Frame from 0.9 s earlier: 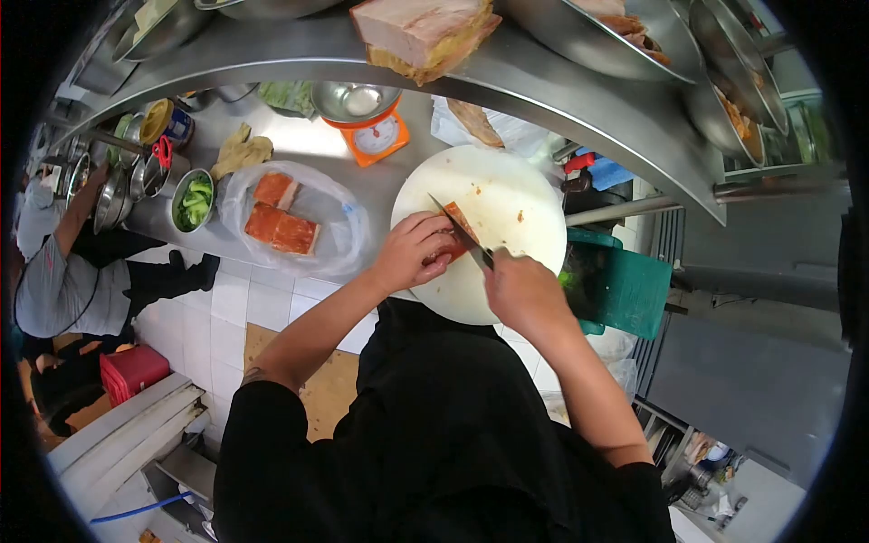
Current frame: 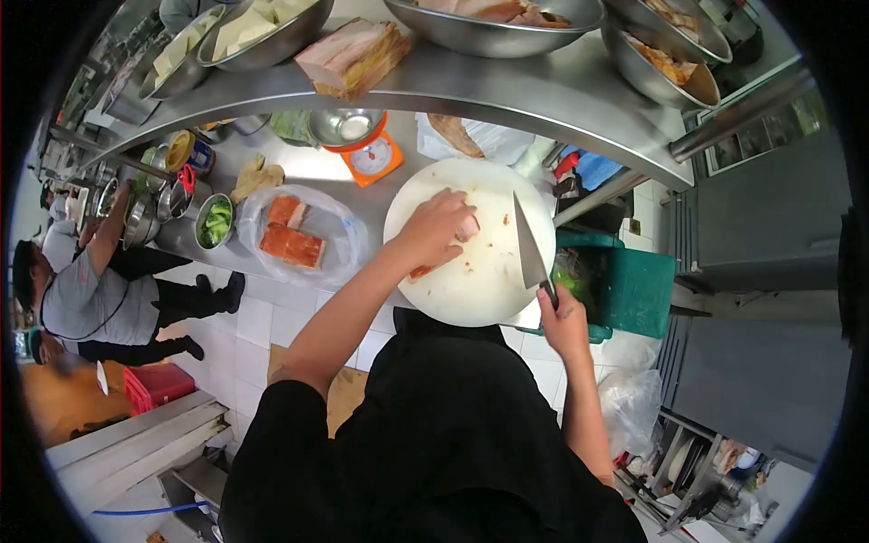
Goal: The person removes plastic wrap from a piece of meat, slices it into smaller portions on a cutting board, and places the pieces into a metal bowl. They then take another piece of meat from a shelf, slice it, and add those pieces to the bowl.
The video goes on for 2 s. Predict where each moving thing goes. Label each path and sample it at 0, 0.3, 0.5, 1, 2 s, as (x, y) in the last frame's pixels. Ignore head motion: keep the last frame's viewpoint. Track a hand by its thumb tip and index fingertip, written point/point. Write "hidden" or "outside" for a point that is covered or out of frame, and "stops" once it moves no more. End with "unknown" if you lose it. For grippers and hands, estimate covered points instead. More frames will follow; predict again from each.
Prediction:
small cut portion of pork: (466, 227) (468, 218) (462, 216) (446, 193) (335, 41)
left hand: (461, 237)/(471, 205) (457, 233)/(469, 214) (459, 220)/(467, 195) (439, 188)/(444, 174) (356, 52)/(328, 6)

